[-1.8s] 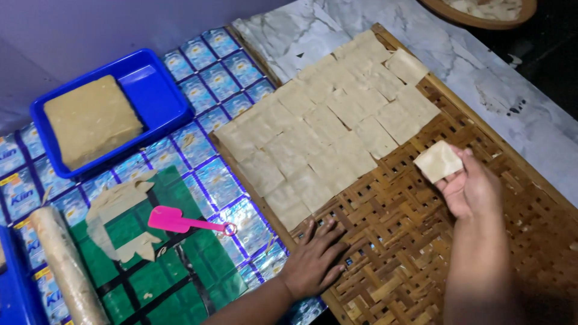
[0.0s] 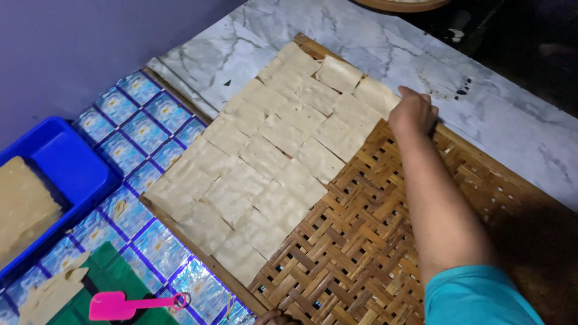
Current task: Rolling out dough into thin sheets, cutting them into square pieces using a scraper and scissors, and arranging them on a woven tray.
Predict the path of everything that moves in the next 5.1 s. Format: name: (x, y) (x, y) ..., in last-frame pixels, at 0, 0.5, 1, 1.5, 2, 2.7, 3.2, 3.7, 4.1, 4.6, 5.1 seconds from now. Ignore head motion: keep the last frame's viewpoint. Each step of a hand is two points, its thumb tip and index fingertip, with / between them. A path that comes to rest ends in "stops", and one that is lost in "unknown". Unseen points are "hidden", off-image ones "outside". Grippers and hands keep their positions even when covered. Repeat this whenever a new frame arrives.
square dough piece: (377, 96) (370, 83) (370, 83) (370, 83) (370, 83) (370, 83) (370, 83) hidden hidden hidden hidden
woven bamboo tray: (348, 212) (333, 203) (320, 191) (310, 182) (310, 171) (324, 138) stops
pink plastic scraper: (131, 305) (131, 305) (131, 305) (131, 305) (131, 305) outside (193, 284) (127, 280) (97, 318) (179, 295) hidden
thin dough sheet: (52, 293) (52, 293) (52, 293) (52, 293) (52, 293) (52, 293) (52, 293) outside outside outside outside
right hand: (399, 102)/(400, 91) (395, 107)/(396, 95) (392, 98)/(391, 89) (393, 88)/(390, 81) (393, 97)/(389, 83) outside (191, 302)/(192, 282) (125, 292)/(124, 283) (109, 318)/(92, 323) (204, 310)/(179, 303) outside

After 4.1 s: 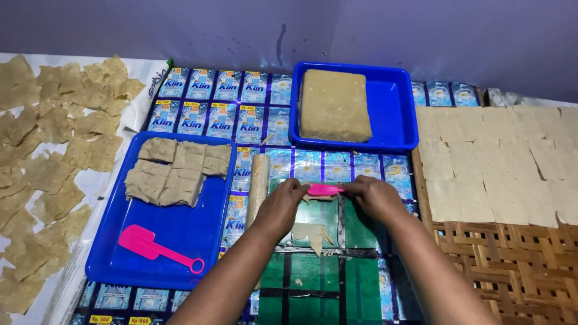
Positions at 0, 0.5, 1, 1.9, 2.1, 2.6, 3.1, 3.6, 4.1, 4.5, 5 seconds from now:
pink plastic scraper: (340, 190) (389, 224) hidden hidden hidden (388, 231) stops
rolling pin: (258, 199) (254, 217) (310, 223) (310, 195) (308, 197) (306, 209) (309, 223) (312, 211) (310, 191) (310, 197) (309, 211)
thin dough sheet: (318, 195) (309, 210) stops
left hand: (298, 199)/(309, 190) (266, 241)/(235, 214) (286, 248)/(296, 215) (282, 170)/(278, 175) (282, 176)/(283, 166) (283, 200)/(277, 182) (282, 237)/(275, 215) (284, 197)/(278, 180) (277, 150)/(270, 134) (279, 182)/(277, 159) (283, 220)/(278, 197)
right hand: (358, 196)/(342, 190) (399, 250)/(391, 230) (331, 209)/(342, 209) (341, 180)/(344, 178) (326, 177)/(334, 150) (324, 203)/(338, 179) (327, 238)/(342, 208) (330, 191)/(335, 165) (329, 149)/(336, 124) (330, 177)/(336, 150) (330, 211)/(345, 188)

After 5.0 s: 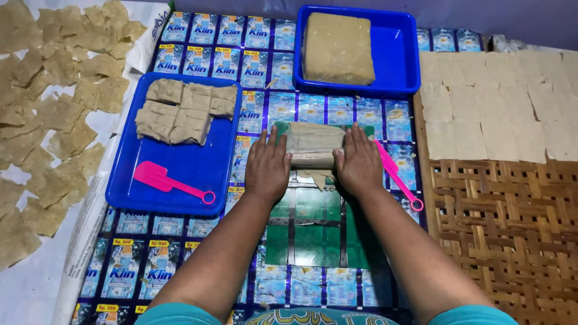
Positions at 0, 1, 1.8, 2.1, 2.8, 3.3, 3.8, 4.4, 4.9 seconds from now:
pink plastic scraper: (394, 172) (394, 172) (394, 172) (394, 172) (394, 172) (394, 172) (383, 163) (378, 164) (365, 163)
rolling pin: (312, 160) (317, 166) (315, 130) (315, 133) (314, 162) (315, 182) (305, 167) (260, 151) (260, 150)
left hand: (289, 156)/(284, 136) (295, 171)/(286, 147) (290, 91)/(279, 76) (291, 102)/(280, 83) (294, 173)/(287, 150) (295, 197)/(286, 173) (289, 195)/(276, 175) (274, 188)/(274, 165) (275, 190)/(274, 167)
right hand: (335, 152)/(349, 130) (335, 170)/(353, 146) (333, 93)/(343, 68) (331, 102)/(343, 77) (333, 164)/(347, 139) (340, 203)/(346, 180) (385, 171)/(383, 156) (369, 166)/(367, 165) (353, 164)/(354, 165)

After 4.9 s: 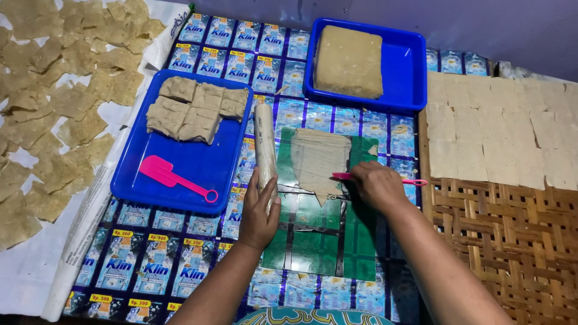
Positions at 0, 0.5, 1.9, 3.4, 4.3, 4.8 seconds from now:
pink plastic scraper: (368, 179) (347, 174) (369, 145) (372, 175) (336, 171) (365, 192)
right hand: (356, 178)/(357, 179) (336, 176)/(336, 175) (356, 147)/(358, 147) (367, 179)/(365, 176) (330, 176)/(330, 173) (361, 185)/(366, 194)

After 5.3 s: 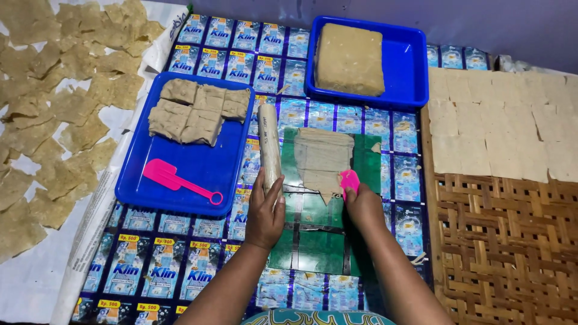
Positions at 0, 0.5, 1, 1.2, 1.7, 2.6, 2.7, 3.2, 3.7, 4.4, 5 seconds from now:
pink plastic scraper: (356, 194) (344, 200) (324, 197) (334, 206) (344, 170) (319, 192) (319, 202) (352, 198) (354, 184) (336, 180) (307, 189)
small dough scrap: (325, 187) (321, 187) (312, 182) (310, 189) (310, 189) (309, 199) (308, 204) (310, 199) stops
right hand: (349, 191)/(355, 196) (341, 205)/(346, 206) (332, 209)/(329, 204) (334, 207)/(325, 208) (346, 174)/(345, 171) (324, 201)/(323, 199) (324, 215)/(326, 213) (351, 204)/(356, 206) (351, 189)/(356, 191) (334, 185)/(339, 186) (305, 193)/(311, 193)

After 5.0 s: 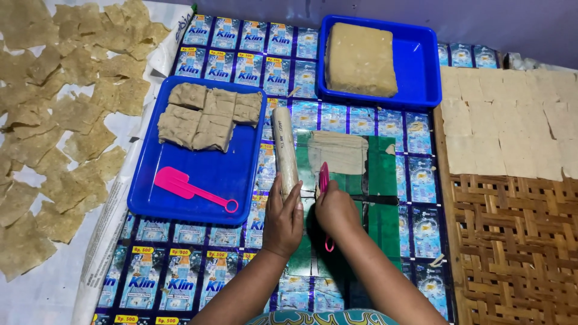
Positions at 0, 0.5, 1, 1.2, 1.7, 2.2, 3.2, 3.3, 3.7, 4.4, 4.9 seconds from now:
pink plastic scraper: (324, 191) (325, 166) (395, 148) (409, 151) (399, 145) (378, 142) (400, 189) (394, 191) (387, 171) (373, 181) (375, 179)
right hand: (324, 195)/(328, 195) (323, 170)/(327, 170) (398, 154)/(394, 148) (413, 153)/(409, 153) (399, 147)/(398, 150) (376, 144)/(378, 145) (401, 198)/(389, 190) (392, 198)/(381, 188) (386, 180)/(379, 166) (372, 187)/(376, 188) (374, 187)/(379, 187)

